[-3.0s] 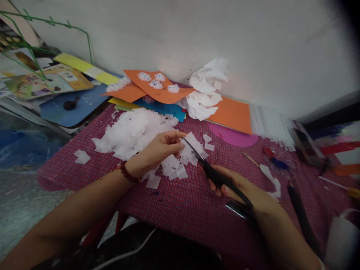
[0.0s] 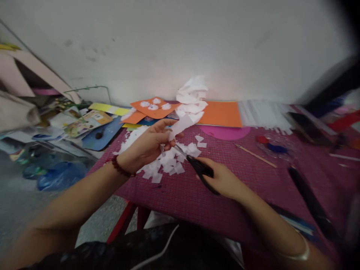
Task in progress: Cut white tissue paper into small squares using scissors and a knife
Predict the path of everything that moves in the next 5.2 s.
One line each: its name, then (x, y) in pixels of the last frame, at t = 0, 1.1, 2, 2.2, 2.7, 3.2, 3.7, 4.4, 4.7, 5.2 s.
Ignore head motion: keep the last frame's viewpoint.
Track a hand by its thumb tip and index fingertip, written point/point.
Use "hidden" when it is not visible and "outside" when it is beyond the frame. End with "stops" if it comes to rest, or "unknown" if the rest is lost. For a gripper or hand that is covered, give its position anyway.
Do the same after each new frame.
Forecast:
black scissors: (196, 164) (204, 159) (198, 161) (198, 158) (198, 162) (206, 161) (205, 166) (201, 162) (199, 163) (200, 159)
long white tissue strip: (180, 126) (171, 135) (177, 141) (177, 142) (174, 138) (176, 144) (178, 147) stops
left hand: (175, 141)/(177, 126) (171, 137)/(168, 141) (176, 146)/(173, 147) (175, 148)/(171, 149) (173, 143)/(170, 145) (173, 145)/(170, 148) (177, 150)/(173, 153) (175, 150)/(172, 151) stops
right hand: (198, 175)/(191, 160) (204, 170)/(199, 156) (194, 166)/(194, 161) (195, 164)/(195, 160) (199, 170)/(196, 167) (199, 169)/(200, 157) (202, 178)/(197, 162) (210, 173)/(198, 168) (201, 175)/(195, 165) (199, 166)/(202, 168)

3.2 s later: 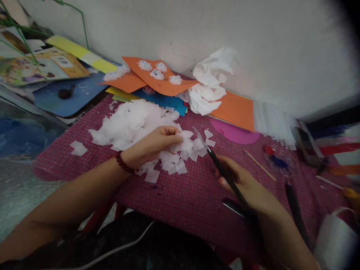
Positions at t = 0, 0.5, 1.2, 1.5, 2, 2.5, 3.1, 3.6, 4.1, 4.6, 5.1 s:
black scissors: (222, 170) (218, 174) (218, 171) (217, 173) (217, 166) (220, 173) (213, 171) (217, 166) (219, 167) (230, 178) (228, 171)
long white tissue strip: (186, 137) (186, 142) (191, 143) (189, 143) (188, 140) (187, 133) (188, 142) (183, 143) (187, 139) (191, 134) (196, 129)
left hand: (185, 141)/(179, 143) (187, 148)/(181, 150) (189, 150)/(184, 150) (187, 149)/(182, 149) (184, 145)/(180, 146) (184, 139)/(180, 141) (186, 146)/(178, 149) (178, 147)/(179, 147) (169, 169)/(167, 167) (175, 156)/(170, 155) (193, 137)/(192, 129)
right hand: (216, 180)/(209, 159) (215, 190)/(205, 164) (235, 192)/(210, 175) (224, 193)/(206, 170) (220, 179)/(213, 175) (227, 193)/(209, 172) (219, 186)/(205, 172) (226, 182)/(211, 174) (227, 180)/(218, 177) (234, 191)/(215, 173) (235, 189)/(214, 168)

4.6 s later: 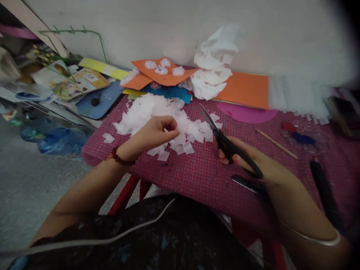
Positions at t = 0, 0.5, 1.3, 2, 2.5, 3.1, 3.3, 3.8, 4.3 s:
black scissors: (226, 144) (226, 145) (219, 148) (222, 145) (236, 132) (258, 134) (274, 152) (262, 85) (262, 90)
left hand: (179, 135)/(175, 134) (193, 116)/(193, 110) (190, 122)/(192, 116) (187, 125)/(194, 115) (184, 116)/(188, 107) (188, 119)/(190, 116) (189, 119)/(191, 117) (169, 147)/(174, 145) (171, 161)/(180, 158)
right hand: (231, 156)/(218, 147) (233, 156)/(217, 144) (228, 159)/(212, 151) (229, 159)/(212, 146) (247, 142)/(219, 137) (261, 143)/(255, 123) (282, 162)/(275, 140) (253, 91)/(252, 88) (217, 125)/(209, 124)

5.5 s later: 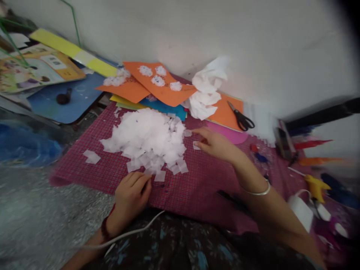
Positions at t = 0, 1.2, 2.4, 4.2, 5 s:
black scissors: (240, 118) (258, 113) (254, 119) stops
orange paper sheet: (227, 112) (227, 112) (230, 109) (259, 164) (268, 177)
left hand: (150, 179)/(153, 178) (230, 127)/(232, 116) (245, 130)/(234, 117) (233, 181)/(230, 181) (222, 182)/(235, 175)
right hand: (197, 144)/(191, 134) (258, 124)/(261, 117) (246, 137)/(240, 130) (275, 162)/(264, 161) (247, 181)/(246, 174)

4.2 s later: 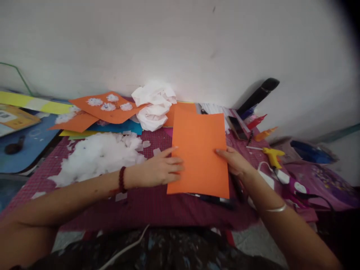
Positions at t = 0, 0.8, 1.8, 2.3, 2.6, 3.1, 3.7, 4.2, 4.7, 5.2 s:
orange paper sheet: (199, 152) (209, 160) (177, 184) stops
left hand: (177, 174)/(180, 176) (151, 179)/(161, 169) (149, 211)/(160, 206) (152, 204)/(161, 198) (152, 204)/(162, 198) (154, 204)/(161, 200) (155, 205)/(160, 202) (154, 206)/(161, 201) (154, 205)/(160, 204) (157, 216)/(159, 213)
right hand: (214, 146)/(211, 148) (210, 170)/(209, 163) (202, 187)/(198, 173) (180, 171)/(177, 161) (154, 143)/(152, 140) (149, 142)/(147, 144) (131, 135)/(124, 133) (149, 177)/(144, 172) (133, 149)/(128, 149) (140, 183)/(136, 185)

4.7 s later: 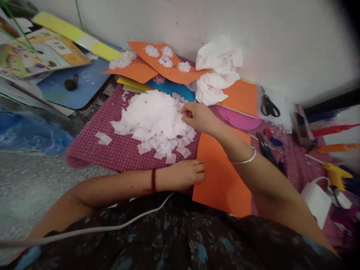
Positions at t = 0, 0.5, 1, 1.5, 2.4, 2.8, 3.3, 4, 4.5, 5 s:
small folded white tissue piece: (103, 139) (103, 139) (103, 139) (107, 140) (239, 194) (230, 201) (252, 194) (243, 176) (220, 152) (219, 152)
left hand: (198, 179)/(204, 180) (203, 190)/(202, 188) (190, 190)/(205, 184) (102, 139)/(116, 132) (228, 178)/(234, 184) (225, 181)/(229, 176) (236, 197)/(247, 186) (241, 173)/(232, 177) (222, 155)/(219, 155) (223, 156)/(218, 150)
right hand: (188, 119)/(182, 117) (187, 155)/(182, 156) (192, 120)/(188, 108) (220, 156)/(214, 150) (254, 204)/(241, 191) (253, 211)/(233, 189) (247, 198)/(248, 186) (253, 175)/(250, 158) (274, 158)/(273, 148) (293, 185)/(292, 176)

